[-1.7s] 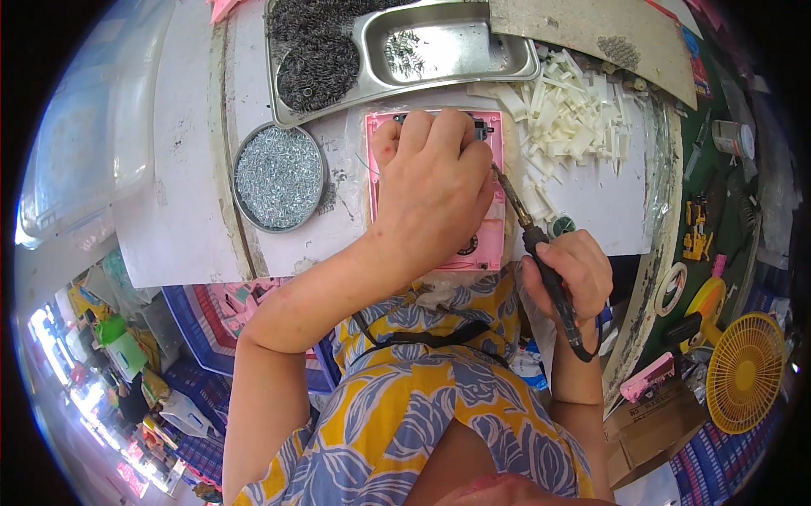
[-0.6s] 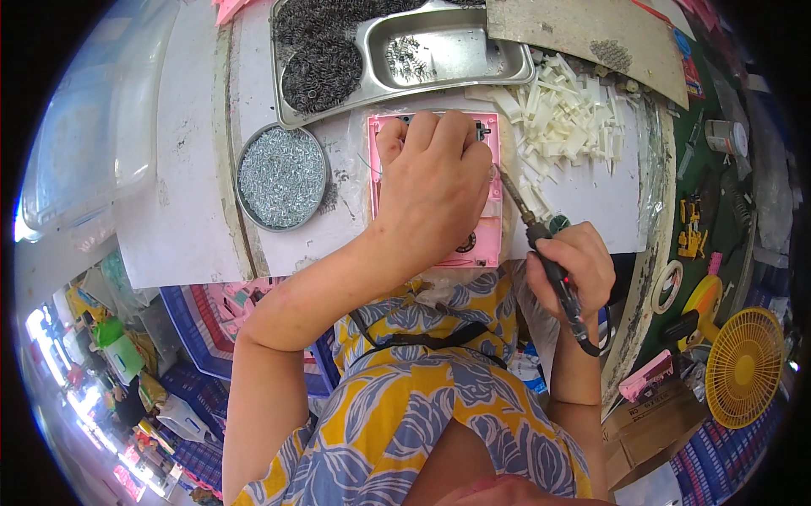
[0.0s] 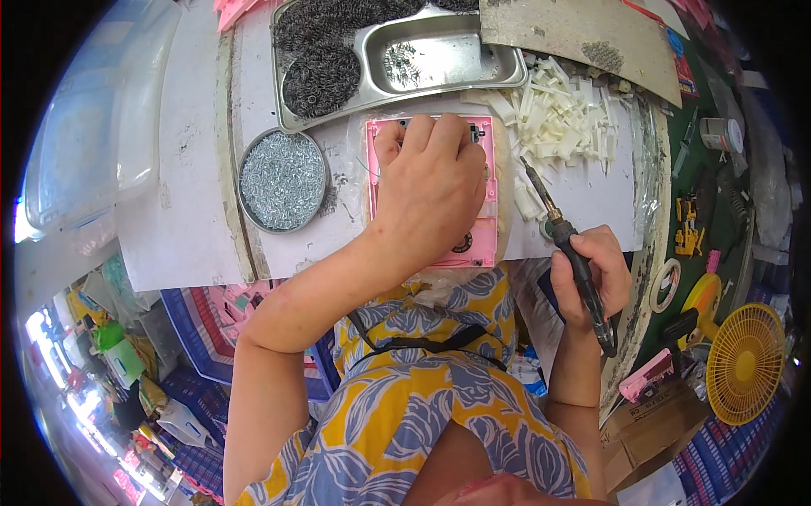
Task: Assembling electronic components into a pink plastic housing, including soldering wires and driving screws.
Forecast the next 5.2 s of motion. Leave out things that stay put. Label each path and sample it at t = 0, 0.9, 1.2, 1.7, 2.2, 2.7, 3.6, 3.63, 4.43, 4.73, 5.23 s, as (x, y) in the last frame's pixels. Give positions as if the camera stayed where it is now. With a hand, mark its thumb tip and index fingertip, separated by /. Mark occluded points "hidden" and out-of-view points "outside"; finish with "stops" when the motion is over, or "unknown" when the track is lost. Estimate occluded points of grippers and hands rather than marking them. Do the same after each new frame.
black soldering iron: (570, 249) (557, 214) (501, 154) (496, 159) (538, 227) (523, 223) (521, 223) (521, 223) (543, 237) (563, 241) (583, 244)
left hand: (475, 176)/(469, 165) (439, 171)/(434, 168) (440, 164)/(441, 162) (436, 159)/(436, 167) (430, 164)/(423, 162) (430, 163)/(420, 161) (431, 163)/(418, 164) (431, 162)/(418, 164) (431, 162)/(417, 165) (430, 157)/(418, 160) (428, 189)/(416, 167)
right hand: (552, 251)/(575, 236) (536, 227)/(554, 190) (465, 163)/(473, 107) (453, 167)/(469, 117) (519, 231)/(532, 202) (503, 228)/(512, 201) (508, 222)/(504, 198) (507, 222)/(504, 198) (523, 238)/(531, 212) (544, 245)/(556, 218) (564, 244)/(579, 221)

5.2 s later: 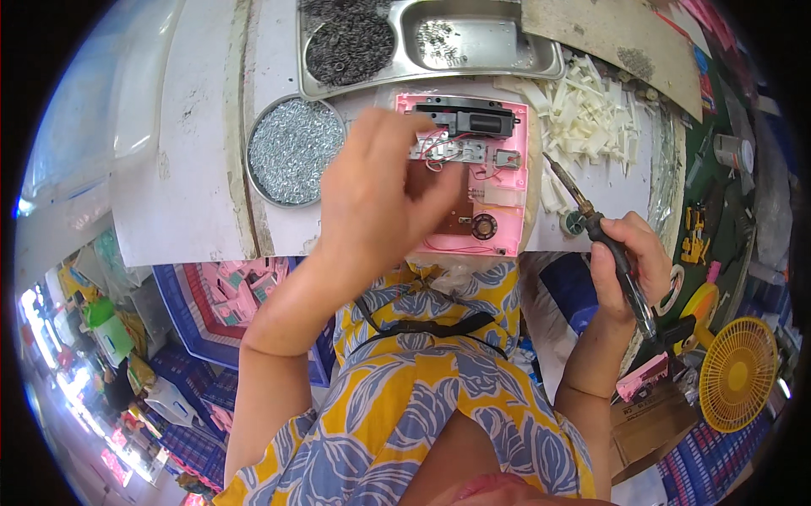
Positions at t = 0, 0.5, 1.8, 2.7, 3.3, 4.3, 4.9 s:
black soldering iron: (607, 242) (626, 256) (576, 284) (574, 282) (594, 287) (593, 289) (580, 285)
left hand: (457, 171)/(448, 147) (488, 218)/(496, 202) (480, 214)/(484, 200) (479, 212)/(486, 204) (486, 207)/(504, 188) (487, 218)/(499, 210) (482, 224)/(496, 214)
right hand: (588, 240)/(605, 218) (613, 253)/(630, 234) (557, 285)/(566, 263) (551, 282)/(560, 259) (573, 288)/(587, 263) (575, 290)/(601, 281) (556, 281)/(579, 274)

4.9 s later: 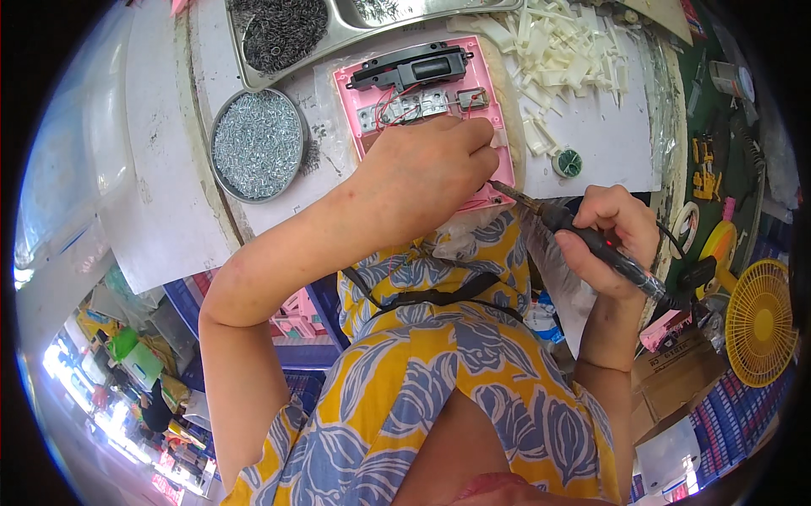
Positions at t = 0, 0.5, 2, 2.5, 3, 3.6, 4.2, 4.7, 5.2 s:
black soldering iron: (583, 235) (647, 255) (586, 223) (712, 261) (764, 237) hidden hidden hidden hidden
left hand: (464, 180)/(478, 166) (462, 181)/(471, 167) (468, 180)/(477, 165) (455, 168)/(461, 151) (451, 181)/(466, 163) (448, 193)/(464, 164) (453, 116)/(462, 91) (435, 125)/(435, 109) (407, 170)/(430, 121)
right hand: (555, 234)/(580, 223) (633, 256)/(654, 245) (565, 219)/(585, 209) (716, 266)/(720, 261) (766, 208)/(765, 216) (487, 212)/(492, 176) (512, 152)/(521, 130) (484, 101)/(505, 101) (486, 124)/(493, 117)

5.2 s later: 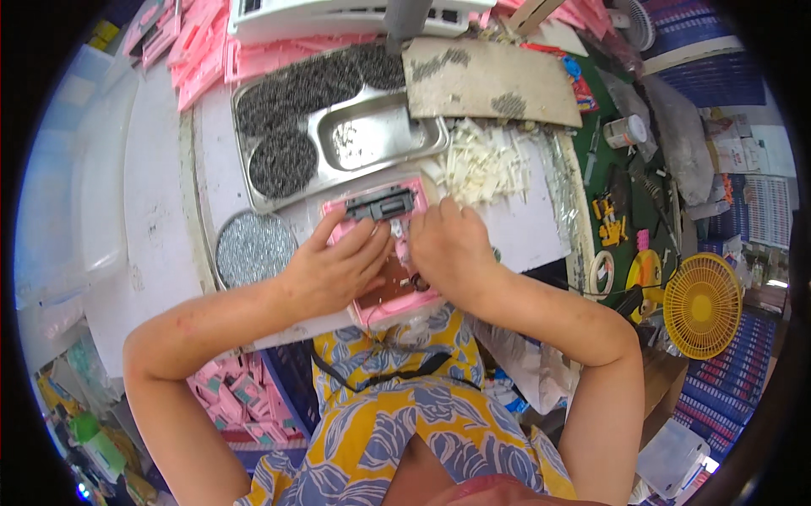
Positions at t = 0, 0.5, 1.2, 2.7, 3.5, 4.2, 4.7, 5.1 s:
pink plastic cover: hidden outside hidden (393, 245) (395, 245) (380, 251) (374, 254) (374, 254)
grey electric screwdriver: (405, 18) (405, 18) hidden hidden hidden hidden hidden (401, 51)
left hand: (373, 280)/(389, 242) (375, 306)/(404, 260) (386, 305)/(412, 245) (366, 275)/(329, 232) (367, 279)/(338, 236) (356, 297)/(337, 269) (270, 257)/(262, 251) (257, 240)/(249, 241)
right hand: (427, 240)/(432, 233) outside unknown

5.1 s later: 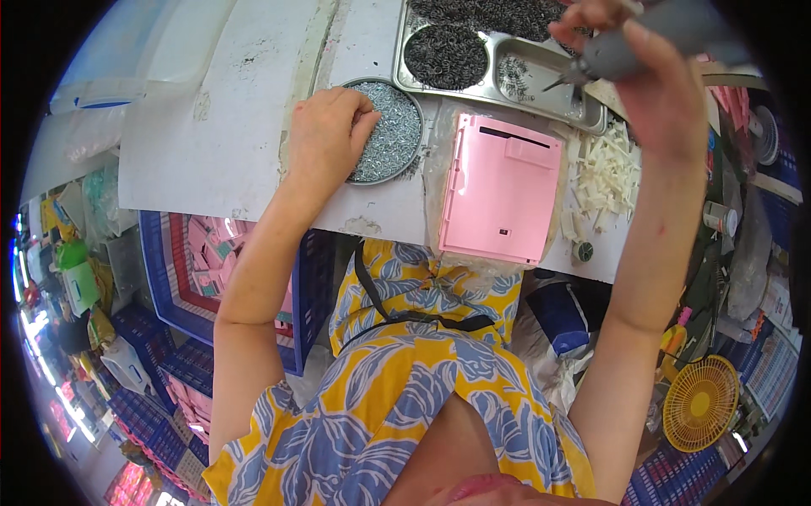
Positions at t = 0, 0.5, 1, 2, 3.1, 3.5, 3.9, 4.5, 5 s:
grey electric screwdriver: (646, 42) (704, 227) (689, 321) (689, 325) (644, 324) (663, 338) (672, 330) (682, 254) (683, 310)
left hand: (373, 113)/(364, 111) (367, 102)/(361, 96) (497, 236)/(506, 228) (514, 251)/(511, 241) (527, 250)/(506, 238) (519, 267)/(522, 259) (502, 236)/(513, 219) (382, 133)/(369, 132) (510, 262)/(516, 245)
right hand: (630, 29)/outside (653, 220)/(660, 142) (654, 339)/(679, 281) (649, 347)/(671, 287) (579, 299)/(604, 281) (613, 336)/(638, 298) (629, 324)/(646, 280) (626, 228)/(639, 201) (654, 336)/(671, 289)

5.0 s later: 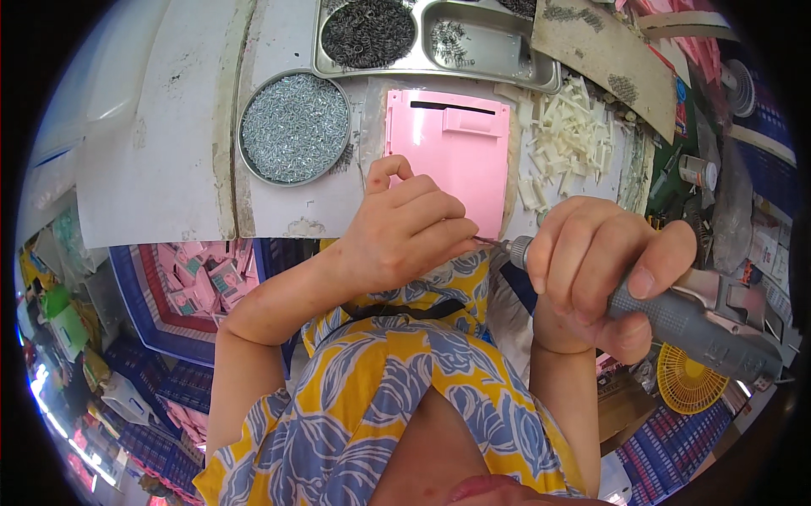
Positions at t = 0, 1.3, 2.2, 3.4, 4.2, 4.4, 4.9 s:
grey electric screwdriver: (665, 310) (671, 176) (537, 23) (489, 146) (500, 305) (490, 313) (733, 380)
left hand: (464, 246)/(467, 229) (442, 174)/(442, 164) (331, 131)/(322, 131) (321, 133)/(310, 136) (319, 184)/(331, 140) (316, 185)/(334, 146) (505, 137)/(507, 98)
right hand: (628, 343)/(648, 282) (627, 171)/(626, 115) (418, 38)/(430, 6) (351, 161)/(387, 124) (397, 308)/(420, 258) (380, 297)/(396, 277) (704, 446)/(745, 362)

